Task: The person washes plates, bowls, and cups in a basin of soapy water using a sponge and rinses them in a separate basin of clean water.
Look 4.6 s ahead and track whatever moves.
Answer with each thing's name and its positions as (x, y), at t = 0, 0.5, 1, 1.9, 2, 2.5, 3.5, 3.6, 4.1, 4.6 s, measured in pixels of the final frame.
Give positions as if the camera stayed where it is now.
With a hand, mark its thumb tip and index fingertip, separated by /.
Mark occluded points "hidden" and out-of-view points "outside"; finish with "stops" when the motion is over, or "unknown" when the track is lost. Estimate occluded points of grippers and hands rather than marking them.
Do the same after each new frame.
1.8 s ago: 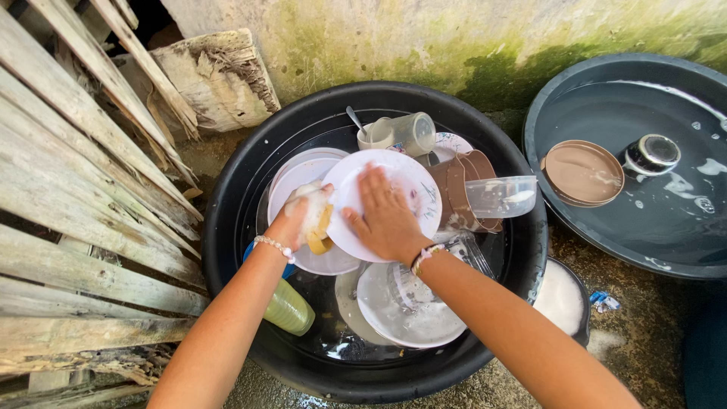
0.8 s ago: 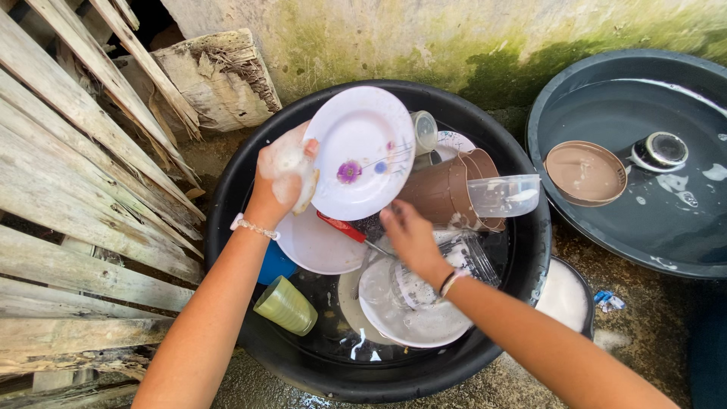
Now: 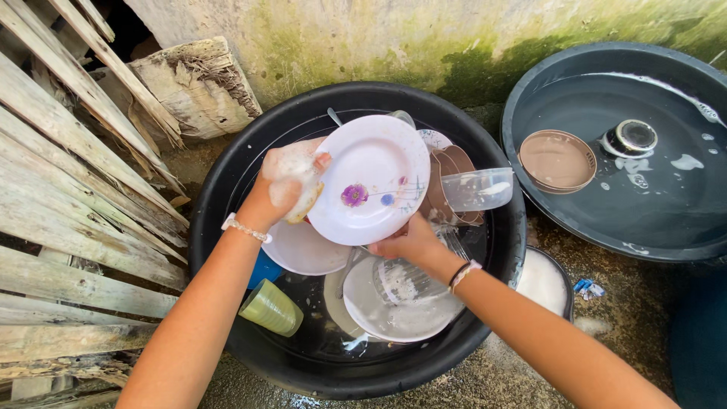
white plate with flower pattern: (368, 180) (327, 236) (349, 230) (360, 187) (368, 193) (387, 221) (381, 231) (378, 232) (436, 205) (431, 200)
soapy yellow sponge: (303, 198) (275, 233) (286, 237) (293, 200) (294, 196) (374, 181) (382, 163) (403, 163) (380, 157) (406, 193)
left hand: (323, 160)/(329, 150) (297, 206)/(296, 208) (302, 204)/(307, 210) (311, 162)/(314, 168) (308, 171)/(320, 167) (429, 183)/(439, 155) (382, 134)/(376, 130) (402, 145)/(397, 139) (398, 159)/(389, 137) (426, 180)/(413, 167)
right hand: (375, 244)/(381, 227) (384, 261)/(401, 263) (321, 250)/(331, 210) (402, 207)/(429, 159) (413, 196)/(407, 182) (418, 241)/(410, 203) (413, 247)/(405, 226) (416, 237)/(407, 231) (467, 192)/(462, 191) (469, 173)/(460, 181)

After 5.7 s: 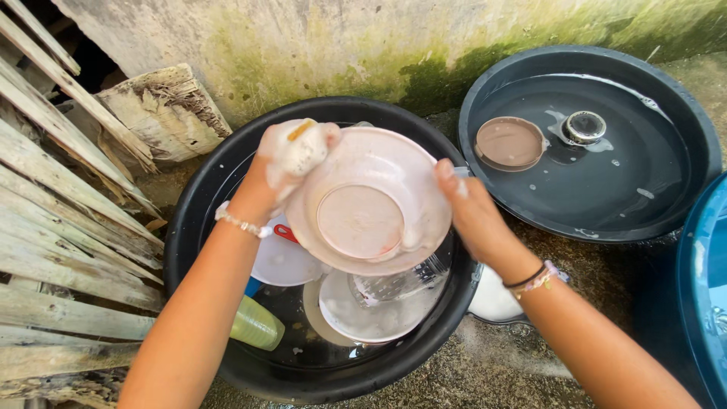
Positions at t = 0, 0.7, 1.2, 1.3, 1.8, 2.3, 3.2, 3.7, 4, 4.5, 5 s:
white plate with flower pattern: (369, 201) (392, 218) (437, 183) (420, 200) (409, 226) (475, 158) (466, 185) (472, 188) (473, 193) (471, 201) (468, 206)
soapy yellow sponge: (302, 145) (390, 155) (359, 215) (346, 188) (393, 209) (490, 291) hidden hidden hidden hidden hidden
left hand: (332, 139)/(336, 142) (415, 170)/(410, 155) (361, 216)/(362, 206) (351, 187)/(350, 176) (406, 234)/(408, 213) (481, 316)/(501, 309) (495, 285)/(491, 286) (499, 279)/(486, 283) (495, 271)/(489, 271) (493, 269)/(491, 262) (500, 260)/(499, 253)
right hand: (447, 163)/(422, 202) (443, 177)/(437, 213) (520, 143)/(484, 144) (501, 153)/(471, 161) (477, 172)/(449, 180) (559, 112)/(526, 118) (539, 140)/(508, 145) (544, 137)/(513, 142) (538, 140)/(507, 149) (535, 145)/(501, 157) (529, 149)/(494, 168)

